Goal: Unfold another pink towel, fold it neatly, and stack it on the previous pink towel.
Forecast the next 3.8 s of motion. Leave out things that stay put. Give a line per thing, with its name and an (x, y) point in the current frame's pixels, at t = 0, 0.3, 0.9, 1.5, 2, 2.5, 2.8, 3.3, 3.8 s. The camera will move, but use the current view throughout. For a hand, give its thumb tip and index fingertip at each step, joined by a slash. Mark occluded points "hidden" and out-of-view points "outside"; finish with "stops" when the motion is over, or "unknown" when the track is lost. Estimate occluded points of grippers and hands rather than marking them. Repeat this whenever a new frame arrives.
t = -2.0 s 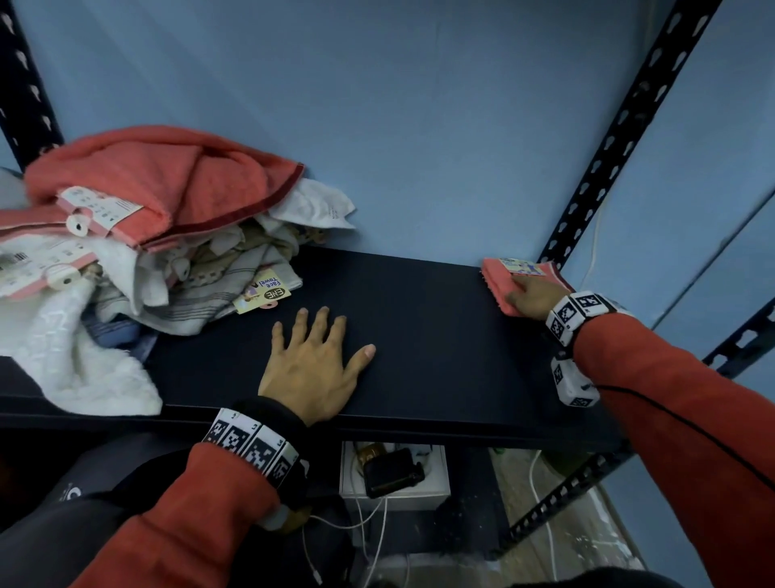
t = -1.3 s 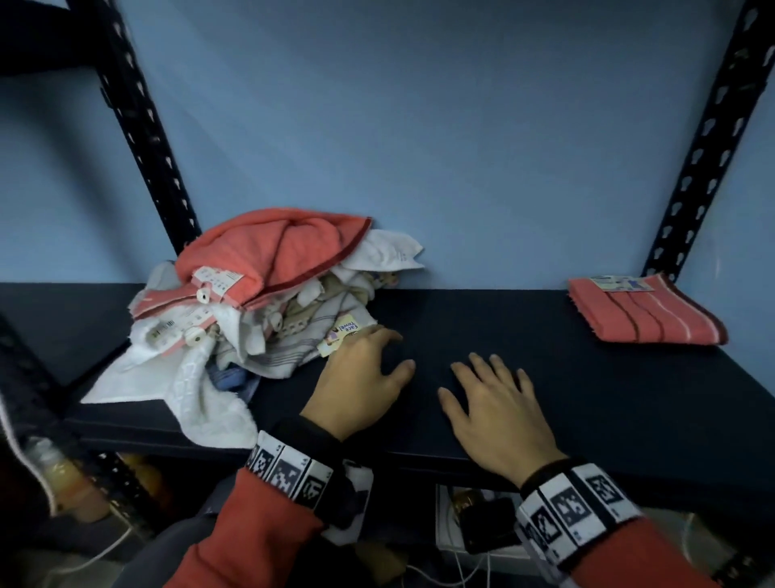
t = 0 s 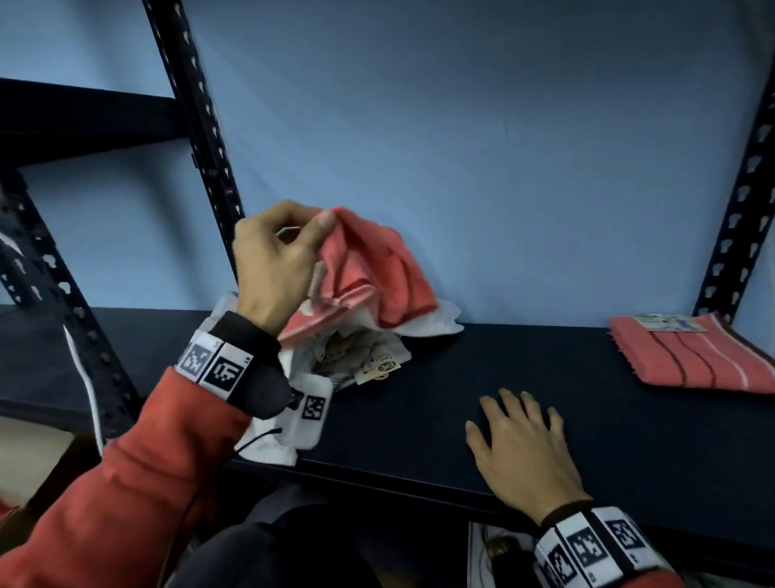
pink striped towel: (363, 276) (478, 397) (548, 413) (523, 406) (497, 401) (494, 401) (467, 412) (506, 454) (514, 403)
white towel: (430, 320) (377, 329) (396, 338) (420, 365) (317, 263) (315, 292) (297, 298) stops
left hand: (330, 213)/(329, 223) (481, 338)/(474, 347) (448, 389)/(432, 357) (419, 396)/(408, 384) (303, 214)/(294, 213) (317, 303)/(295, 272) (433, 336)/(419, 315) (485, 395)/(492, 393) (428, 355)/(424, 353)
right hand: (470, 423)/(481, 396) (515, 352)/(501, 351) (578, 356)/(593, 326) (508, 417)/(533, 388) (495, 420)/(515, 395) (494, 409)/(504, 386) (521, 387)/(523, 344) (523, 395)/(531, 394) (541, 287)/(560, 287)

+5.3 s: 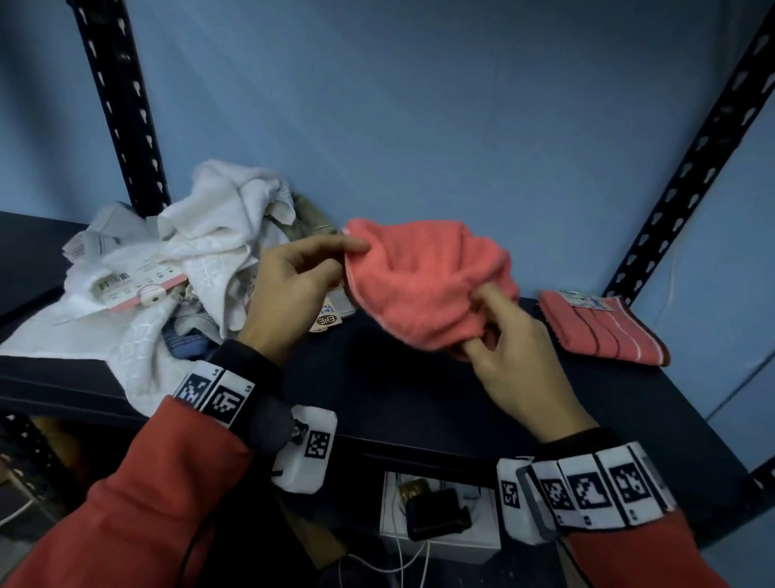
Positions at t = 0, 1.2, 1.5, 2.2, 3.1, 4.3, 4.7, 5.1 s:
pink striped towel: (426, 282) (414, 407) (422, 389) (427, 400) (414, 396) (473, 309) (462, 335) (467, 350)
left hand: (336, 275)/(365, 252) (363, 359)/(335, 355) (330, 315)/(316, 328) (470, 316)/(480, 301) (462, 301)/(451, 307) (342, 296)/(349, 275) (392, 330)/(355, 300) (499, 311)/(479, 290)
right hand: (463, 333)/(456, 315) (434, 381)/(415, 366) (477, 373)/(474, 306) (472, 306)/(486, 280) (472, 304)/(452, 305) (611, 248)/(604, 246) (567, 263)/(564, 253) (494, 282)/(481, 278)

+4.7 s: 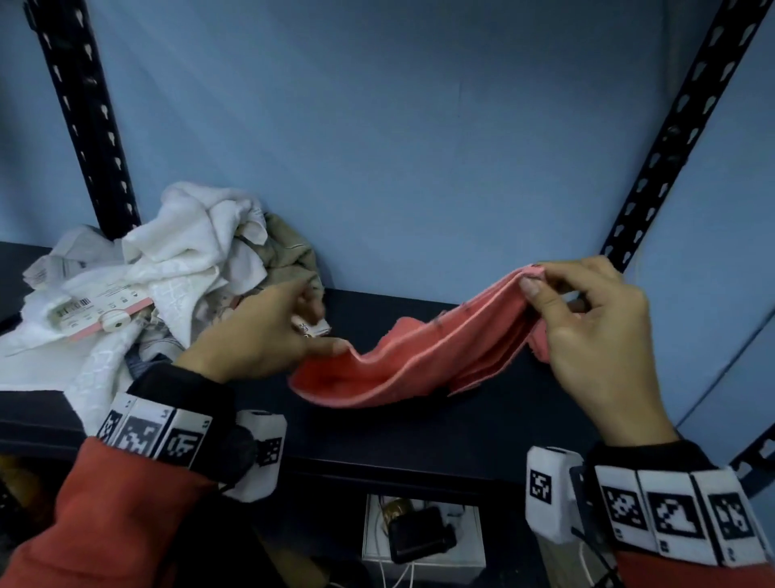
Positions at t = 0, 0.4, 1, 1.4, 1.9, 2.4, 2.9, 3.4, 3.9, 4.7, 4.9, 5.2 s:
pink striped towel: (430, 352) (432, 368) (448, 339) (407, 392) (374, 355) (351, 343) (380, 386) (425, 394) (449, 353) (404, 415) (394, 425) (396, 426)
left hand: (361, 349)/(324, 320) (462, 328)/(441, 308) (321, 324)/(307, 344) (442, 325)/(431, 306) (361, 258)/(357, 245) (249, 232)/(243, 228) (396, 274)/(376, 264) (441, 354)/(408, 359) (307, 314)/(302, 351) (374, 339)/(370, 362) (370, 338)/(377, 359) (376, 331)/(385, 356)
right hand: (527, 278)/(523, 268) (456, 299)/(444, 296) (578, 256)/(573, 258) (427, 307)/(442, 306) (407, 342)/(406, 346) (488, 358)/(471, 346) (439, 363)/(447, 340) (463, 293)/(463, 286) (585, 257)/(586, 243) (395, 332)/(412, 342) (375, 356)/(382, 353) (384, 352)/(393, 349)

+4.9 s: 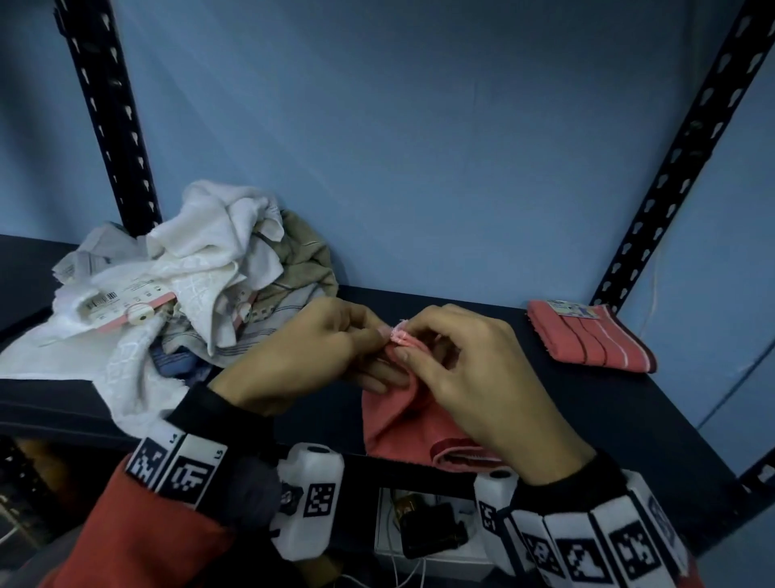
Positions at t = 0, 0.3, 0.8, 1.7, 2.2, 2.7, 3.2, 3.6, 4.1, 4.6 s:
pink striped towel: (409, 418) (411, 419) (414, 407) (395, 384) (379, 389) (379, 392) (335, 327) (390, 368) (401, 413) (385, 388)
left hand: (386, 332)/(393, 353) (392, 326)/(401, 351) (416, 338)/(427, 293) (402, 294)/(400, 273) (391, 296)/(383, 269) (396, 302)/(384, 274) (265, 221)/(267, 208) (268, 268)/(268, 270) (313, 384)/(325, 352) (468, 405)/(476, 371)
right hand: (392, 350)/(398, 347) (400, 346)/(409, 343) (415, 320)/(402, 308) (397, 325)/(405, 313) (389, 341)/(387, 305) (388, 334)/(382, 303) (399, 380)/(425, 402) (513, 349)/(510, 328) (481, 403)/(482, 391) (497, 389)/(491, 363)

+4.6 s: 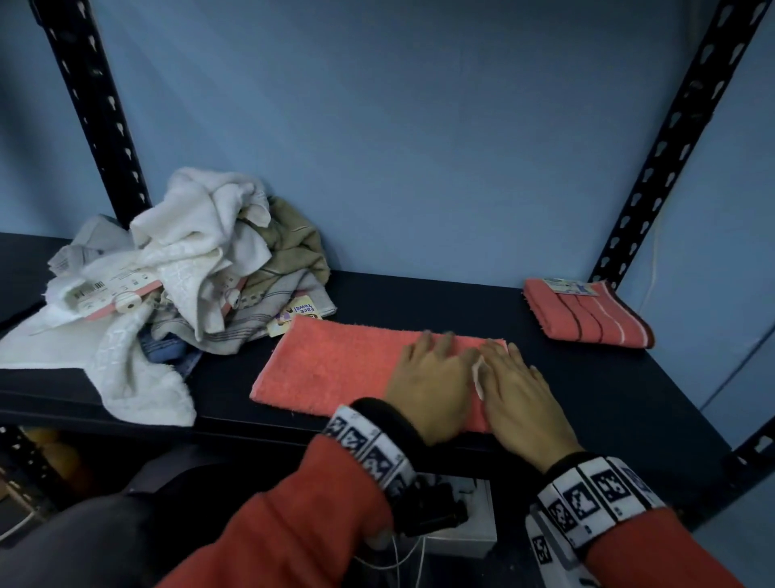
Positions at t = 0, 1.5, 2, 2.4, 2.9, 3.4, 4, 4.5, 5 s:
pink striped towel: (375, 370) (382, 374) (402, 350) (400, 348) (397, 348) (400, 350) (403, 348) (402, 350) (400, 359)
left hand: (457, 383)/(466, 350) (330, 338)/(320, 335) (360, 370)/(341, 372) (360, 371)/(336, 383) (355, 348)/(336, 365) (356, 362)/(337, 376) (363, 370)/(359, 361) (350, 382)/(357, 383) (347, 452)/(350, 411)
right hand: (488, 367)/(482, 342) (425, 393)/(438, 376) (438, 374)/(452, 350) (449, 415)/(439, 393) (449, 402)/(447, 396) (460, 420)/(460, 437) (480, 425)/(459, 423) (471, 446)/(460, 445) (430, 479)/(450, 432)

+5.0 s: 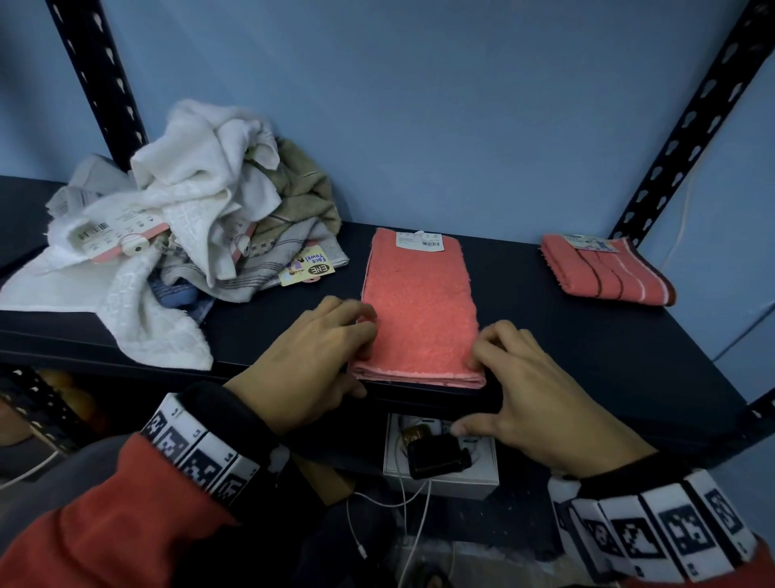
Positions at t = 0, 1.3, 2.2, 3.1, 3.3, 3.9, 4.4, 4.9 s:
pink striped towel: (419, 308) (410, 327) (410, 324) (412, 288) (414, 316) (422, 342) (420, 340) (424, 334)
left hand: (364, 398)/(367, 359) (364, 289)/(377, 281) (408, 317)/(369, 272) (413, 250)/(417, 241) (390, 233)/(393, 225) (401, 307)/(391, 286) (394, 313)/(383, 278) (386, 315)/(360, 332)
right hand: (449, 424)/(468, 380) (448, 310)/(439, 286) (431, 304)/(437, 275) (456, 307)/(460, 297) (476, 277)/(459, 280) (459, 304)/(463, 290) (457, 316)/(476, 285) (457, 328)/(480, 340)

